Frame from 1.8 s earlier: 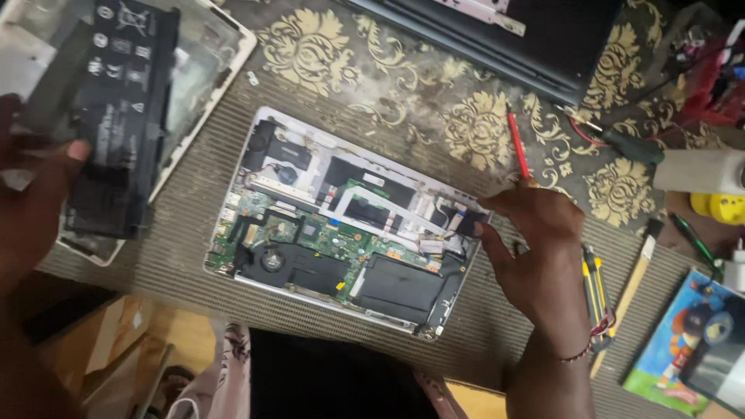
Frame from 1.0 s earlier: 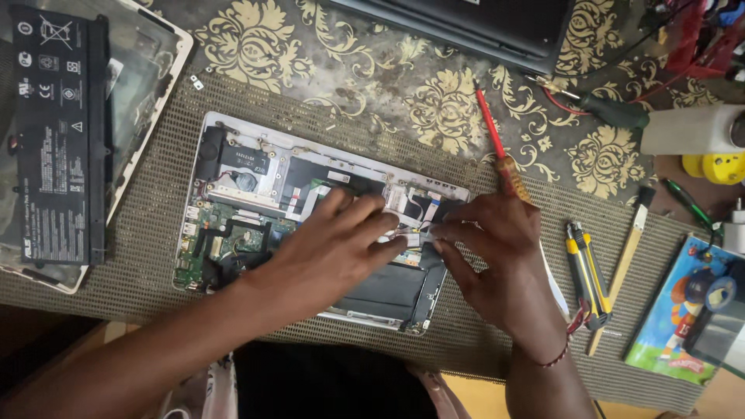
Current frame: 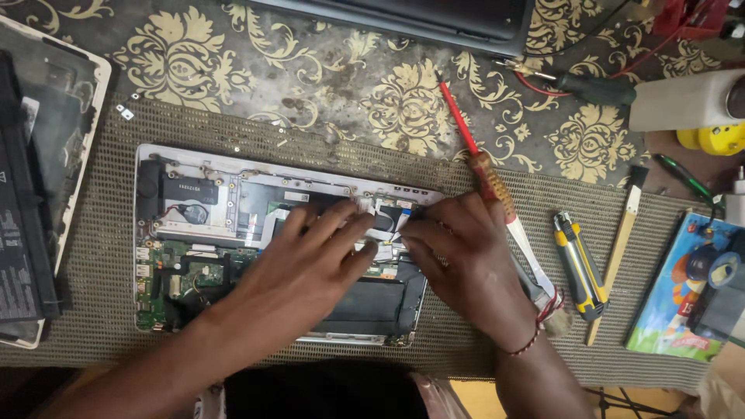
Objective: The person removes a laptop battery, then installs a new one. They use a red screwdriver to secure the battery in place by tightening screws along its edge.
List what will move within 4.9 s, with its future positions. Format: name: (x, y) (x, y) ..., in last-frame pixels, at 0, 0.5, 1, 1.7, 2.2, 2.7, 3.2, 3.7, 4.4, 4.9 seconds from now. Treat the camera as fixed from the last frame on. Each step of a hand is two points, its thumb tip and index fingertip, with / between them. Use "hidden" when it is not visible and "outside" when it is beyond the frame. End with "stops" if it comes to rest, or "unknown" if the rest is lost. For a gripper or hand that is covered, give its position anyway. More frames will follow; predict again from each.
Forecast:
small wireless card with white label: (387, 250) (387, 251) (407, 253) (419, 239) (417, 242) (421, 225) (415, 233) (421, 248) (426, 233) (428, 236)
left hand: (332, 272)/(366, 242) (328, 272)/(365, 239) (344, 276)/(388, 246) (337, 352)/(344, 282) (372, 285)/(387, 258) (319, 280)/(364, 228) (319, 278)/(386, 234) (308, 278)/(376, 228) (381, 276)/(394, 217) (344, 270)/(382, 226)
right hand: (403, 237)/(406, 234) (402, 240)/(404, 235) (426, 245)/(430, 246) (441, 247)/(442, 238) (439, 242)/(438, 238) (451, 238)/(438, 225) (433, 237)/(432, 232) (443, 242)/(435, 244) (447, 241)/(430, 232) (446, 246)/(419, 218)

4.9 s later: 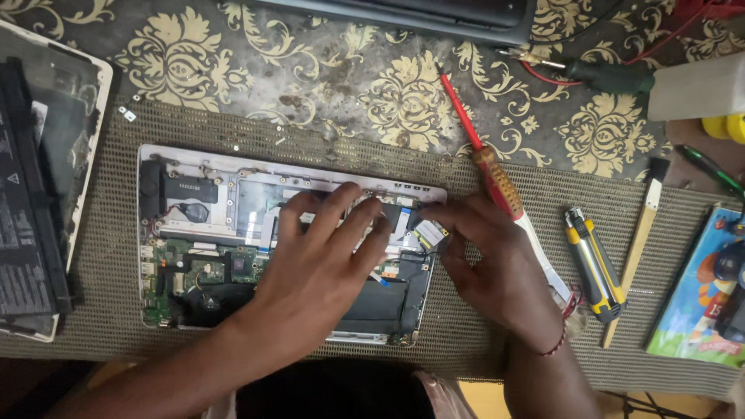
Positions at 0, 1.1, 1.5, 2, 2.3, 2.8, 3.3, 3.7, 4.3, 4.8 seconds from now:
small wireless card with white label: (430, 233) (423, 209) (425, 211) (420, 210) (416, 212) (416, 211) (422, 213) (423, 213) (421, 213) hidden
left hand: (344, 268)/(381, 222) (384, 253)/(396, 222) (387, 253)/(389, 228) (379, 253)/(387, 227) (367, 246)/(370, 236) (390, 251)/(394, 220) (377, 246)/(385, 214) (385, 255)/(393, 223) (377, 314)/(377, 270) (320, 260)/(320, 251)
right hand: (449, 243)/(420, 215) (445, 226)/(426, 191) (447, 227)/(426, 201) (433, 227)/(419, 193) (431, 228)/(416, 198) (432, 229)/(418, 199) (438, 231)/(422, 202) (438, 229)/(424, 201) (444, 229)/(434, 203) (370, 255)/(370, 252)

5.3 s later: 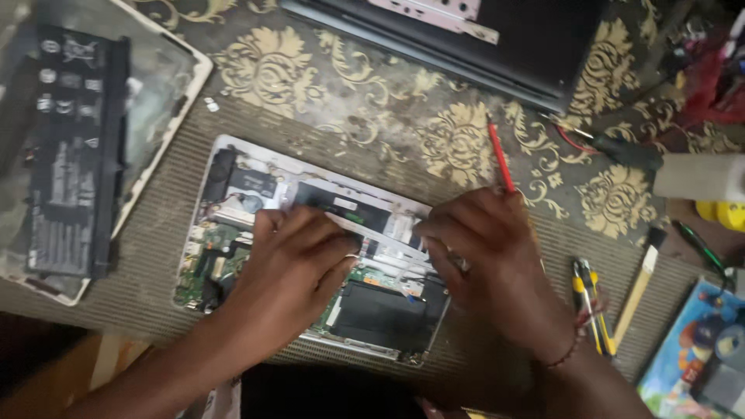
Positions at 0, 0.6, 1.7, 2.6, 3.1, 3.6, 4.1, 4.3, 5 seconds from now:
flat black laptop battery: (77, 151) (77, 151) (77, 151) (77, 151) (77, 151) (77, 151) (66, 143) (69, 152) (53, 186)
small wireless card with white label: hidden (447, 239) (455, 267) (445, 267) (443, 265) (433, 266) (423, 267) stops
left hand: (352, 263)/(351, 261) (357, 279)/(364, 253) (423, 279)/(456, 254) (401, 288)/(445, 261) (397, 300)/(434, 270) (352, 264)/(375, 246) (110, 186)/outside (114, 191)/(4, 126) (47, 194)/outside
right hand: (423, 234)/(420, 234) (441, 267)/(449, 229) (454, 292)/(443, 218) (458, 268)/(460, 262) (461, 258)/(463, 263) (461, 273)/(454, 258) (445, 262)/(437, 245) (425, 266)/(418, 259) (444, 262)/(440, 256)

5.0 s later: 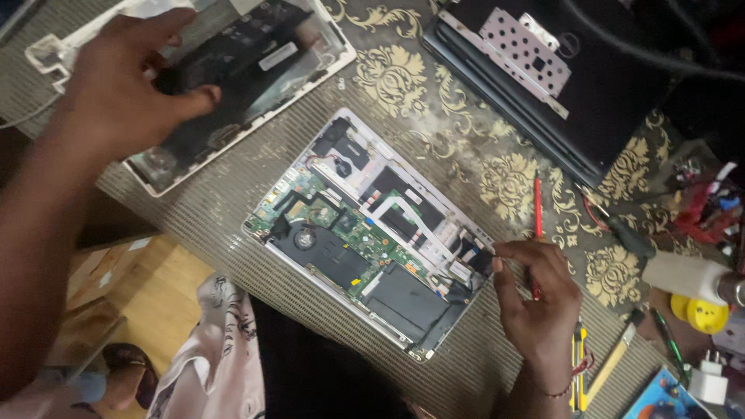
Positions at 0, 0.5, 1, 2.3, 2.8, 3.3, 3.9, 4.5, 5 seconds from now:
flat black laptop battery: (209, 91) (265, 98) (348, 186) (427, 188) (424, 199) (410, 197) (413, 196) (415, 194) (407, 200)
left hand: (214, 93)/(193, 16) (218, 92)/(269, 109) (329, 195)/(356, 204) (341, 151)/(361, 98) (350, 147)/(363, 120) (325, 141)/(348, 115) (330, 171)/(352, 124) (348, 178)/(369, 133) (366, 199)/(413, 157)
right hand: (499, 258)/(499, 252) (501, 263)/(498, 255) (502, 263)/(507, 241) (493, 237)/(509, 212) (458, 263)/(510, 210) (443, 261)/(493, 210) (451, 262)/(494, 209) (446, 257)/(487, 205) (440, 266)/(483, 213)

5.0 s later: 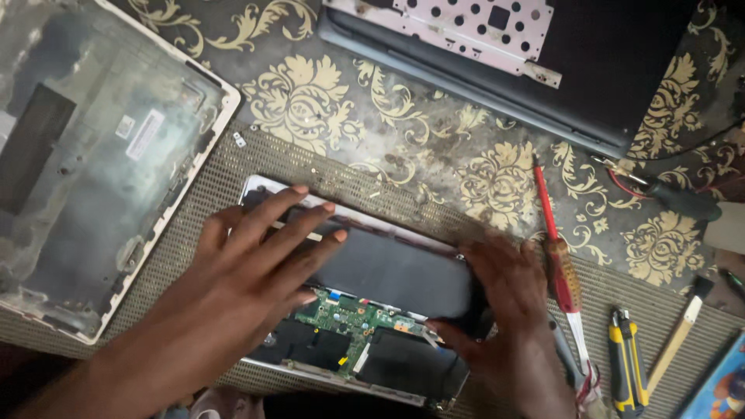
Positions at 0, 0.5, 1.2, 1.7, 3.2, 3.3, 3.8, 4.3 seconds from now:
flat black laptop battery: (367, 263) (367, 264) (387, 270) (390, 276) (326, 241) (326, 245) (335, 255) (308, 249)
small wireless card with white label: hidden hidden hidden hidden (471, 322) (472, 321) (463, 321) (498, 301)
left hand: (306, 300)/(344, 237) (294, 284)/(335, 226) (317, 291)/(364, 241) (316, 297)/(365, 253) (253, 270)/(273, 209) (250, 277)/(273, 215) (259, 282)/(288, 225) (234, 282)/(246, 215)
right hand: (429, 324)/(467, 250) (446, 338)/(479, 253) (489, 317)/(501, 274) (468, 338)/(491, 277) (472, 334)/(481, 315) (475, 333)/(483, 321) (470, 336)/(485, 317) (511, 318)/(523, 317)

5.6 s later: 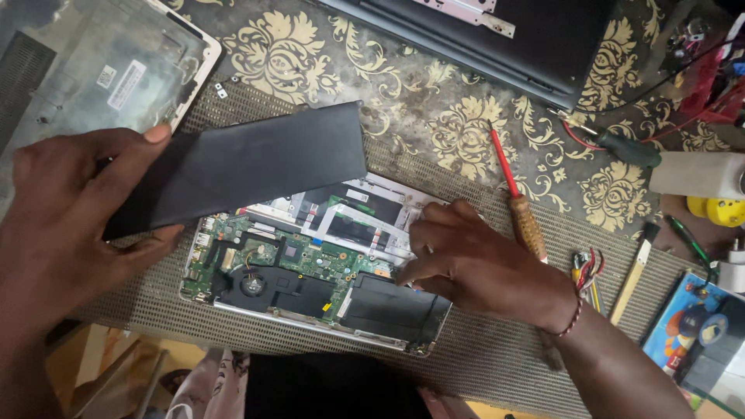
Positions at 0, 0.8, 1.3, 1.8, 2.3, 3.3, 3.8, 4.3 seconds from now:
flat black laptop battery: (233, 170) (244, 170) (245, 175) (252, 179) (259, 185) (243, 180) (248, 178) (251, 181)
short white ribbon cable with blue tips: hidden hidden (419, 268) (397, 240) (367, 240) (370, 246) (440, 237) (432, 209)
left hand: (171, 222)/(159, 136) (181, 210)/(180, 126) (178, 236)/(174, 142) (182, 243)/(181, 148) (189, 251)/(187, 161) (186, 235)/(162, 141) (180, 217)/(168, 139) (182, 222)/(172, 144)
right hand: (411, 291)/(400, 288) (413, 291)/(405, 273) (401, 276)/(413, 276) (383, 250)/(391, 250) (367, 238)/(380, 235) (372, 254)/(382, 249) (451, 240)/(460, 231) (436, 216)/(450, 211)

